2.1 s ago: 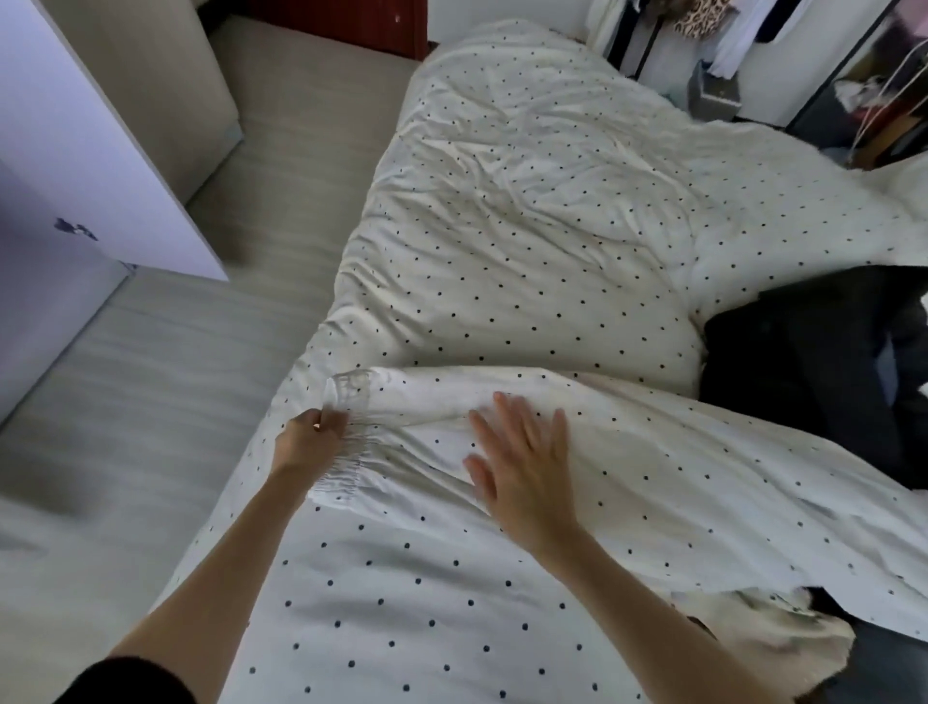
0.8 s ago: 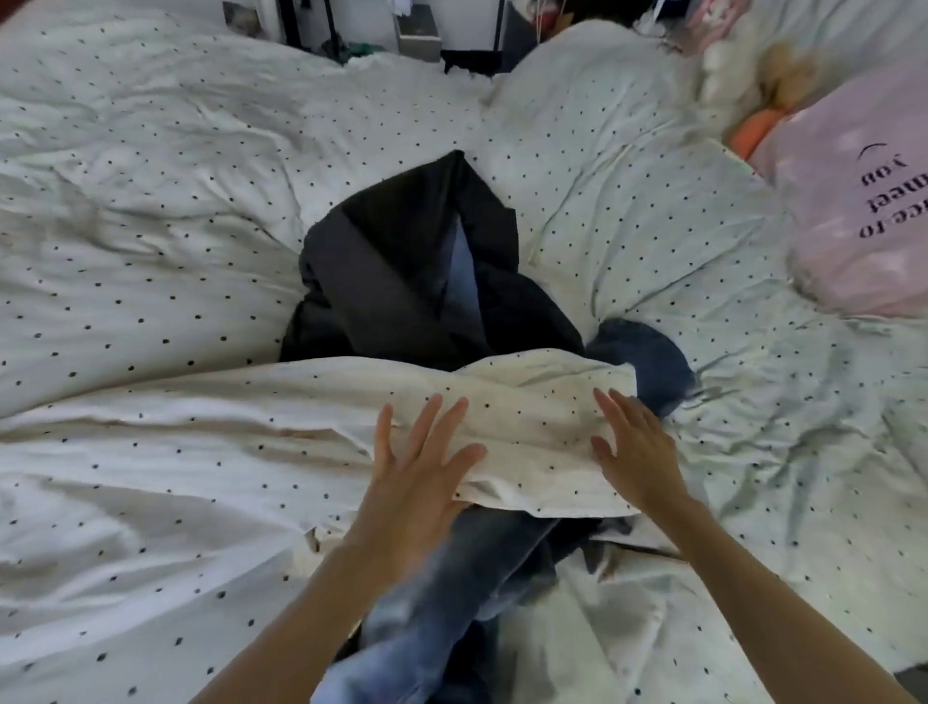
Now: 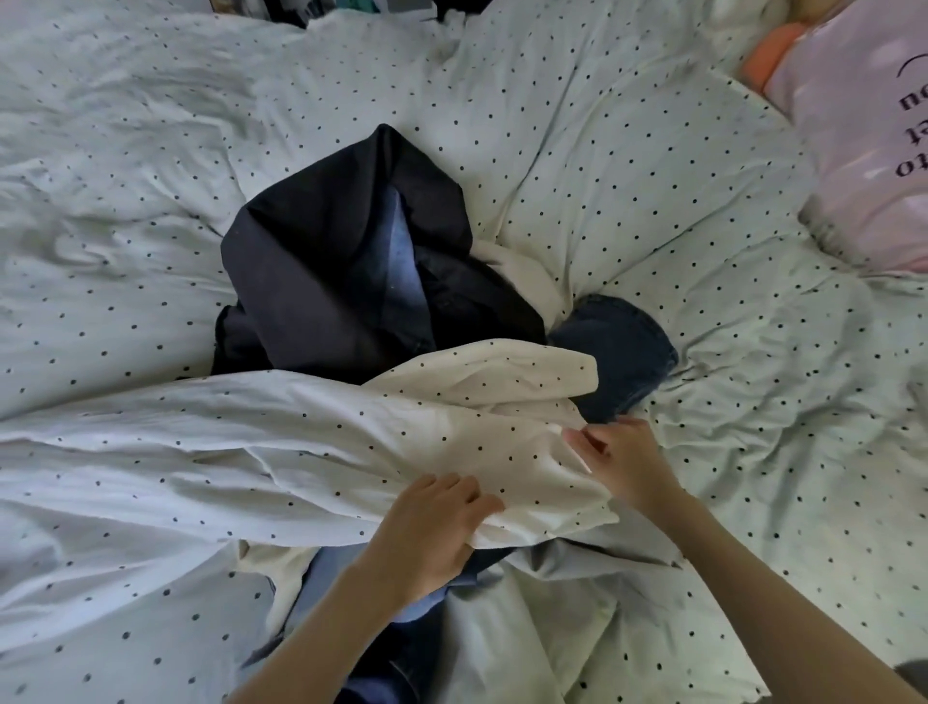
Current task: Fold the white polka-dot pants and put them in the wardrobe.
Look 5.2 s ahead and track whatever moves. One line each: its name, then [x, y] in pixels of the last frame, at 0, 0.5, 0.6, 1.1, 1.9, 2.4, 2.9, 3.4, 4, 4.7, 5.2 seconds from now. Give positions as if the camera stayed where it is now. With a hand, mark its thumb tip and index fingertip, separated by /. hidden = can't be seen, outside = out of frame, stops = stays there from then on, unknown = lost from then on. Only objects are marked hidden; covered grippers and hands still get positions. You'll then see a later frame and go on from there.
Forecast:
white polka-dot pants: [218, 457] [213, 462] [221, 463] [281, 457] [245, 454] [224, 474] [228, 467] [294, 467] [201, 463] [194, 481] [233, 467]
left hand: [459, 546]/[493, 515] [467, 437]/[483, 386] [466, 442]/[477, 401] [483, 488]/[495, 465] [494, 525]/[477, 449] [436, 389]/[448, 378] [391, 411]/[381, 377] [337, 318]/[343, 320] [353, 424]/[339, 363] [336, 443]/[343, 414] [371, 388]/[375, 334]
right hand: [567, 431]/[599, 466] [549, 422]/[559, 425] [551, 437]/[561, 439] [659, 468]/[667, 486] [578, 484]/[594, 494] [667, 322]/[662, 319] [559, 358]/[578, 335] [534, 321]/[521, 338] [487, 356]/[499, 328] [442, 304]/[436, 300] [459, 274]/[456, 258]

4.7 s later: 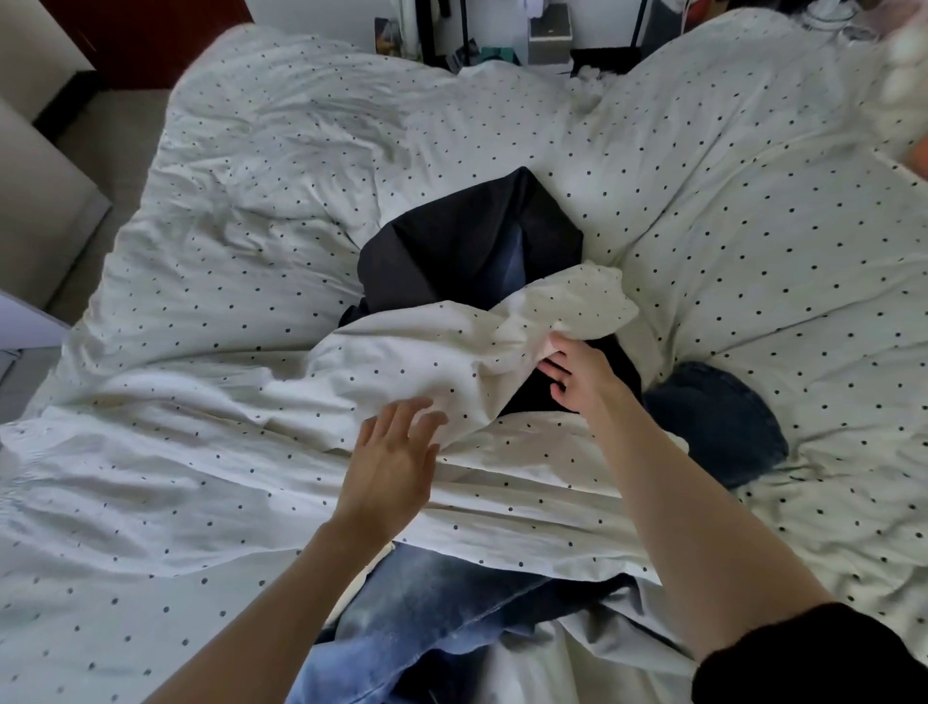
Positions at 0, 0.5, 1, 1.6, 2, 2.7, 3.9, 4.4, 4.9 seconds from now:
white polka-dot pants: [297, 457] [328, 453] [337, 439] [357, 437] [377, 427] [317, 458] [384, 417] [308, 435] [237, 448]
left hand: [425, 455]/[437, 429] [464, 410]/[479, 359] [478, 397]/[471, 337] [516, 409]/[509, 367] [533, 465]/[539, 413] [456, 509]/[464, 506] [346, 373]/[356, 354] [187, 451]/[229, 416] [124, 399]/[135, 390]
right hand: [547, 343]/[540, 338] [568, 317]/[566, 301] [561, 302]/[536, 271] [675, 388]/[664, 378] [641, 481]/[646, 448] [756, 565]/[745, 554] [511, 370]/[517, 330] [361, 332]/[367, 309] [282, 378]/[320, 372]

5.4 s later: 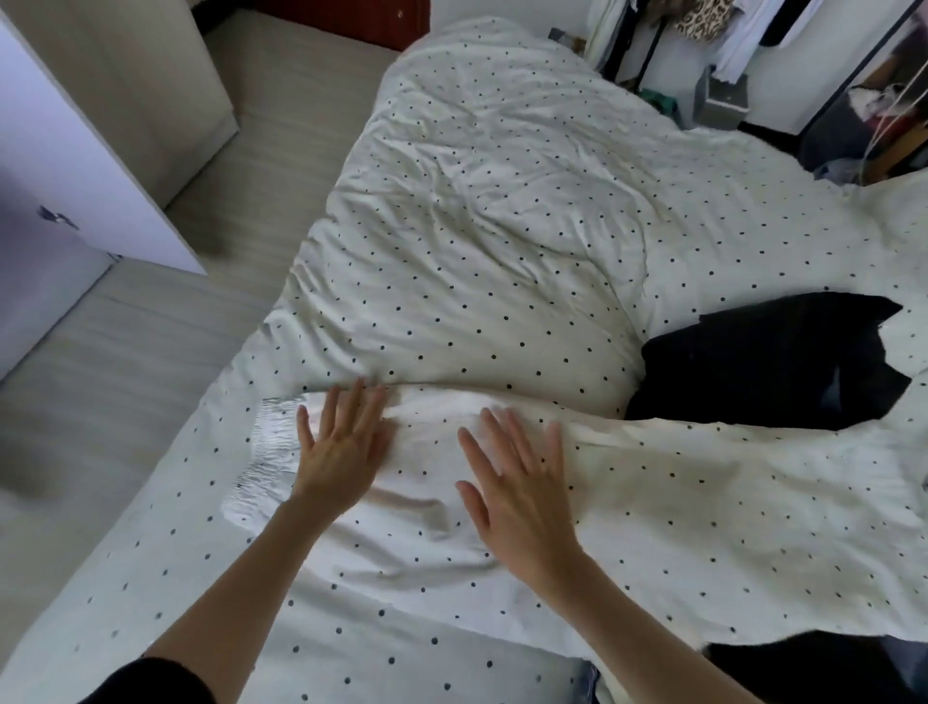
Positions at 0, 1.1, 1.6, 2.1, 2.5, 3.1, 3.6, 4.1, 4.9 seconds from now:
white polka-dot pants: [587, 515] [443, 489] [514, 527] [512, 522] [515, 518] [600, 547] [606, 528] [604, 518] [560, 525]
left hand: [389, 428]/[374, 378] [145, 454]/[135, 448] [347, 492]/[341, 466] [255, 476]/[275, 475] [272, 482]/[276, 482] [420, 517]/[431, 497] [384, 507]/[376, 452] [401, 600]/[365, 478] [316, 479]/[306, 460]
right hand: [464, 478]/[468, 436] [199, 489]/[196, 428] [405, 444]/[397, 423] [339, 534]/[336, 491] [326, 536]/[330, 488] [466, 465]/[446, 467] [421, 558]/[432, 487] [408, 477]/[416, 421] [361, 543]/[365, 471]

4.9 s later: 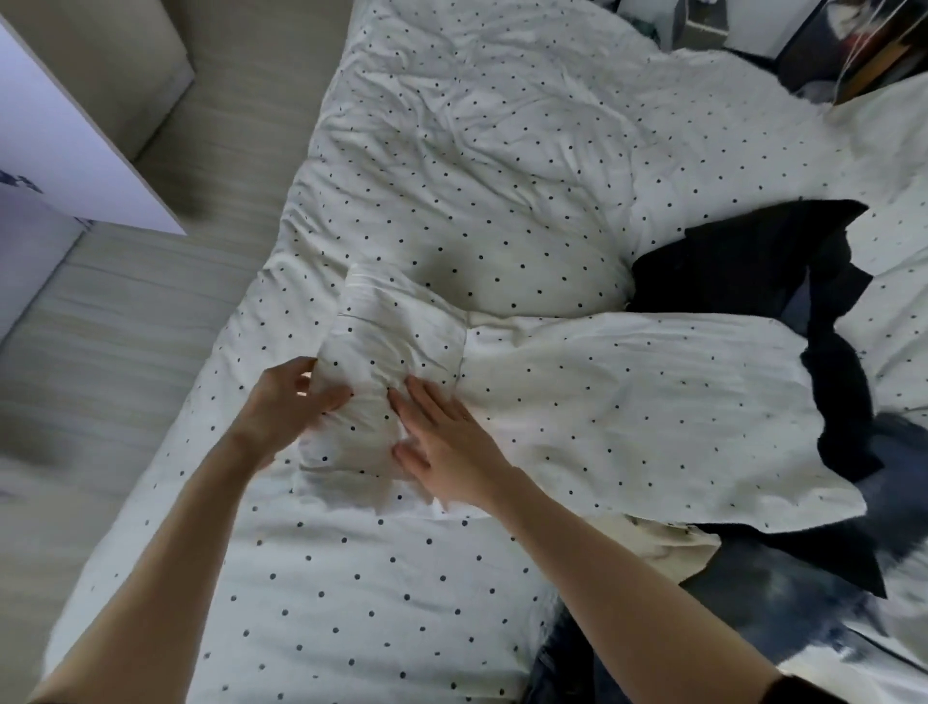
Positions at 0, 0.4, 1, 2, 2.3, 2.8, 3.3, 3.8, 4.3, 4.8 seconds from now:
white polka-dot pants: [573, 414] [638, 421] [615, 419] [604, 437] [566, 412] [554, 402] [545, 419] [476, 421] [504, 400] [522, 396]
left hand: [352, 391]/[341, 375] [490, 435]/[499, 409] [474, 427]/[469, 417] [516, 442]/[492, 425] [485, 420]/[468, 399] [566, 473]/[557, 421] [487, 462]/[458, 414] [425, 465]/[434, 447] [413, 417]/[479, 377] [454, 402]/[486, 384]
right hand: [398, 444]/[394, 384] [557, 395]/[541, 378] [492, 470]/[495, 402] [542, 475]/[563, 411] [501, 460]/[530, 391] [623, 413]/[582, 416] [578, 415]/[554, 426] [500, 381]/[501, 342] [524, 472]/[507, 403] [537, 433]/[530, 405]

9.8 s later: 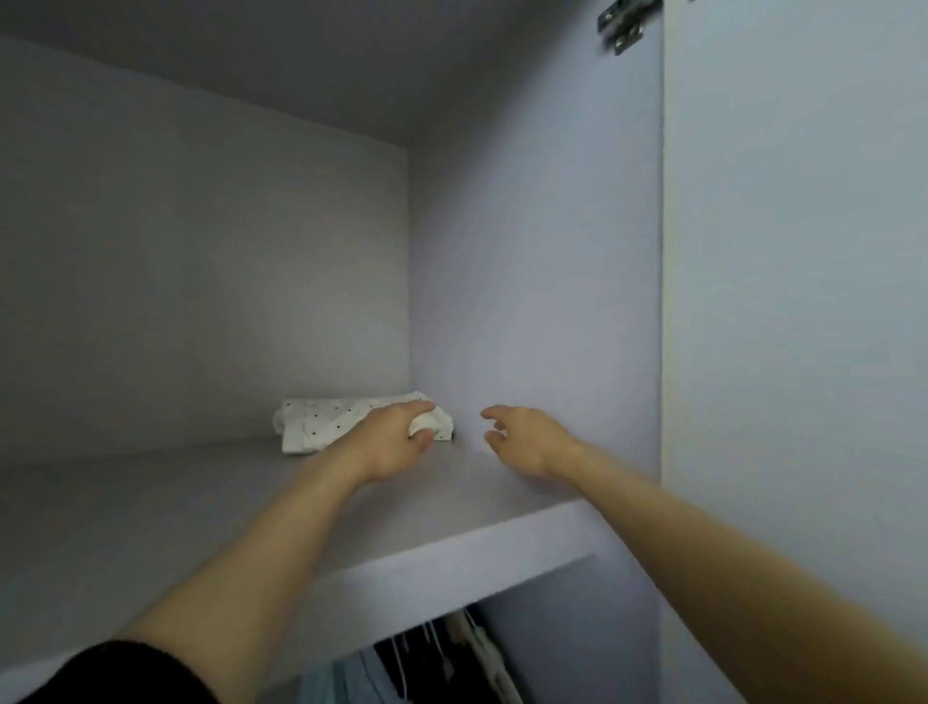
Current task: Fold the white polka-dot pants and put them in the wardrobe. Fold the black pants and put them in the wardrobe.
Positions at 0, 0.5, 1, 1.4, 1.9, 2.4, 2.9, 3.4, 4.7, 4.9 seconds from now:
left hand: [431, 425]/[434, 397] outside unknown

